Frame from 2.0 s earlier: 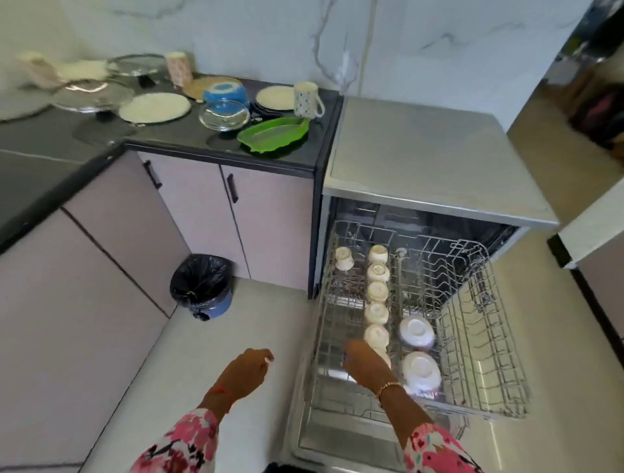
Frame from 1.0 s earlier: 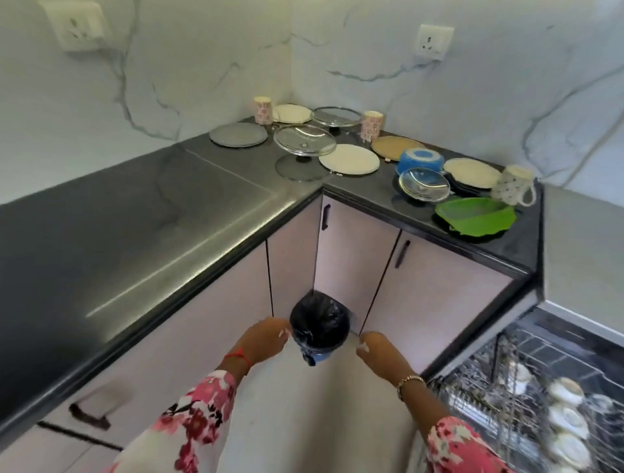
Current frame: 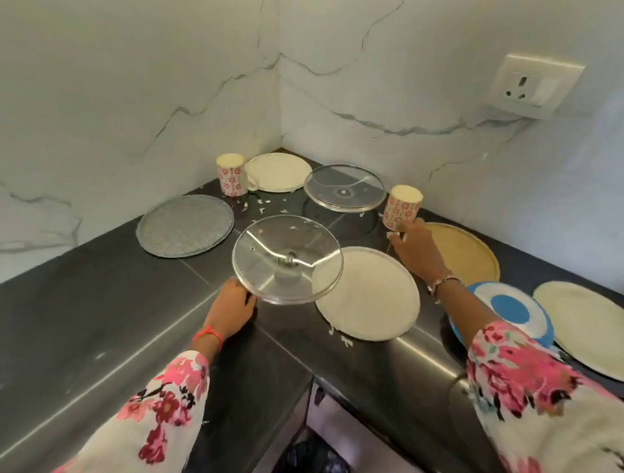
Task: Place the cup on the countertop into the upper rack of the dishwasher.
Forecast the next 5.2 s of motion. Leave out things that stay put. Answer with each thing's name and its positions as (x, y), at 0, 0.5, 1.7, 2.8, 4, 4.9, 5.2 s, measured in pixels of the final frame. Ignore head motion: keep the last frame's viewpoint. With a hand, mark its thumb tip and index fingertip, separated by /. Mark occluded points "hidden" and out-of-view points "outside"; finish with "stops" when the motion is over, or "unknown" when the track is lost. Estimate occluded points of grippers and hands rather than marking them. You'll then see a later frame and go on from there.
pink floral mug: (402, 208) (395, 210) (384, 284) hidden outside outside outside
left hand: (254, 298)/(257, 284) (253, 264)/(250, 246) (239, 302)/(233, 280) outside unknown
right hand: (391, 234)/(398, 233) (386, 207)/(398, 185) (369, 279)/(391, 241) unknown

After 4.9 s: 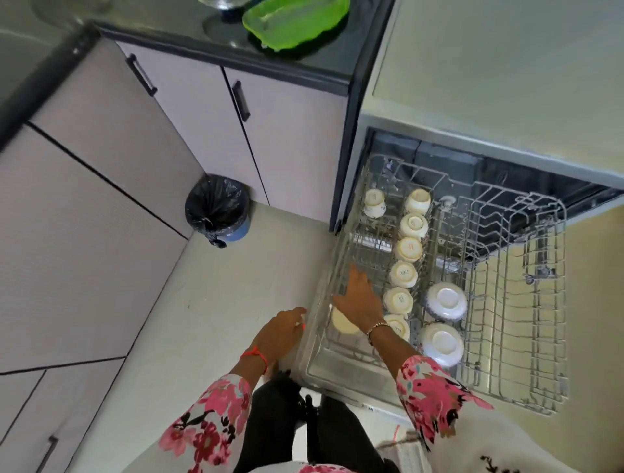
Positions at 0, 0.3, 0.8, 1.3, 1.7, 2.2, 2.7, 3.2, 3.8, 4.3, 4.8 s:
white dotted mug: outside outside outside outside outside outside outside (289, 125) (360, 317) (397, 298) (359, 276)
left hand: (300, 322)/(307, 308) (246, 259)/(255, 253) (187, 113)/(194, 126) (183, 9)/(187, 8) outside outside (198, 30)/(197, 35) (201, 179)/(212, 166) (292, 320)/(290, 306) (325, 301)/(323, 277) (328, 293)/(333, 275)
right hand: (332, 294)/(353, 264) (308, 222)/(320, 198) (292, 89)/(301, 80) outside outside outside outside (268, 116)/(305, 83) (342, 323)/(376, 286) (383, 310)/(404, 269) (350, 292)/(361, 257)

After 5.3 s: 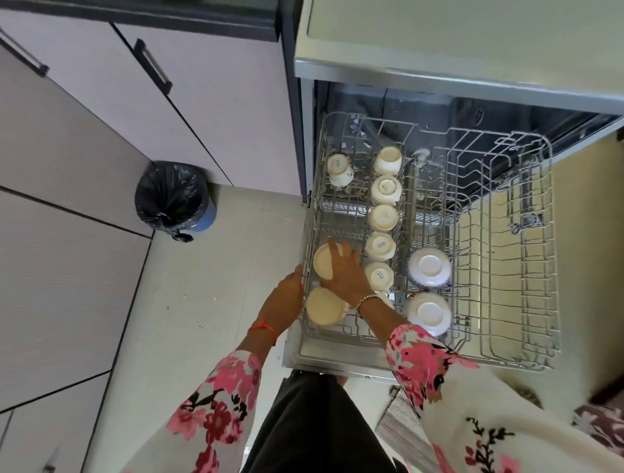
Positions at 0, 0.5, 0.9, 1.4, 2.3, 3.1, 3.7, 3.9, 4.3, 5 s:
pink floral mug: outside outside outside outside outside outside outside outside outside (182, 385)
left hand: (298, 287)/(300, 263) (198, 277)/(200, 253) outside outside outside outside outside outside outside (114, 415)/(126, 395)
right hand: (318, 281)/(330, 238) (254, 250)/(260, 233) (79, 167)/(93, 158) outside outside outside outside outside outside (166, 405)/(179, 342)

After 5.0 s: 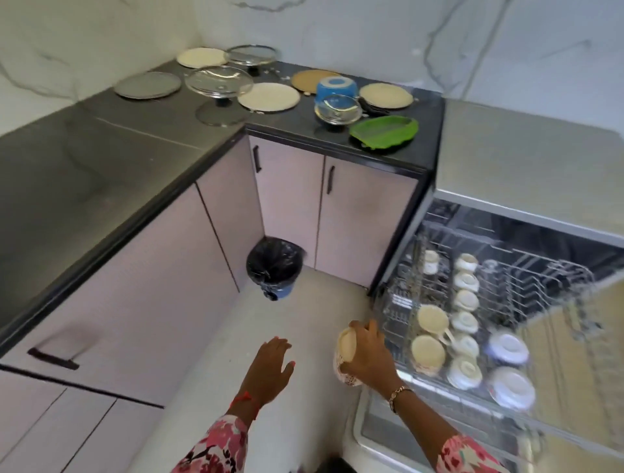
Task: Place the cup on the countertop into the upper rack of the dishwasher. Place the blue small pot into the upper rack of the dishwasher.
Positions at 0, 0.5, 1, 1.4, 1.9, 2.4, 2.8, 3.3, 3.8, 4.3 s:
pink floral mug: (347, 356) (462, 382) (476, 304) (440, 284) (426, 289) stops
left hand: (292, 369)/(289, 364) (415, 365)/(400, 347) (429, 317)/(417, 296) (408, 309)/(405, 293) (410, 311)/(407, 296) (410, 305)/(409, 292) (340, 274)/(344, 268) (266, 194)/(272, 196) (291, 119)/(292, 121) (304, 108)/(301, 105)
right hand: (337, 366)/(350, 324) (459, 391)/(473, 351) (475, 312)/(488, 281) (434, 293)/(445, 266) (422, 297)/(427, 273) (431, 285)/(438, 264) (389, 257)/(387, 248) (333, 163)/(335, 164) (361, 92)/(360, 94) (355, 110)/(360, 109)

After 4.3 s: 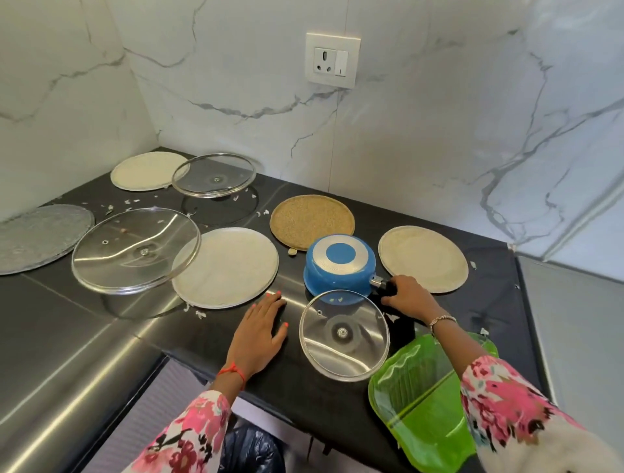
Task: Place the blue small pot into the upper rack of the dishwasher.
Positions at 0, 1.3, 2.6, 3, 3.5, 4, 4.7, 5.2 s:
small blue pot: (340, 265) outside hidden hidden outside outside outside outside
left hand: (287, 324)/(284, 295) outside unknown
right hand: (380, 301)/(388, 295) outside unknown

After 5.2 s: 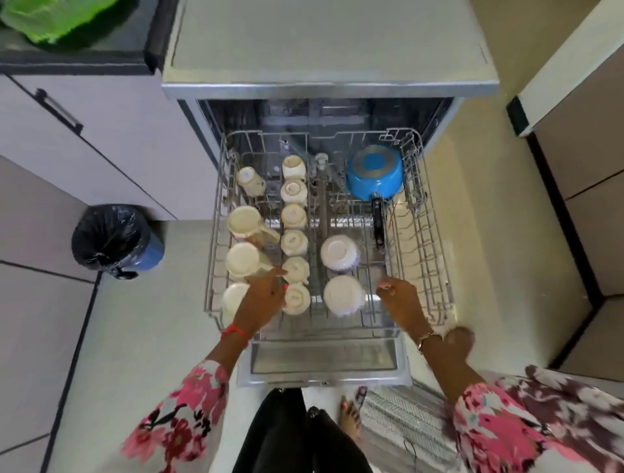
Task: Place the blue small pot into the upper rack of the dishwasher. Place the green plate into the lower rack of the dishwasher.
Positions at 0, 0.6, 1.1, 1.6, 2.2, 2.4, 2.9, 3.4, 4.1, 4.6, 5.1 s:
upper dishwasher rack: (327, 234) (327, 234) (327, 218) (323, 160) (323, 138) (323, 140) (324, 136) (324, 136) (324, 136) (324, 136) hidden
green leaf-shaped plate: (54, 17) (54, 17) (54, 17) (54, 17) (54, 17) (54, 17) (54, 17) (54, 17) (54, 17) (54, 17) (85, 4)
left hand: (283, 286)/(285, 278) (311, 330)/(319, 328) (306, 316)/(319, 314) (304, 231)/(312, 230) (303, 154)/(307, 150) (308, 149)/(312, 146) (305, 181)/(305, 169) (243, 312)/(246, 295) outside outside outside
right hand: (378, 291)/(375, 296) (355, 329)/(353, 327) (357, 313)/(353, 311) (351, 231)/(344, 228) (340, 153)/(339, 153) (342, 149)/(340, 150) (336, 174)/(340, 153) (291, 289)/(306, 300) (57, 219)/(78, 227) (18, 15)/(47, 24) (100, 6)/(92, 5)

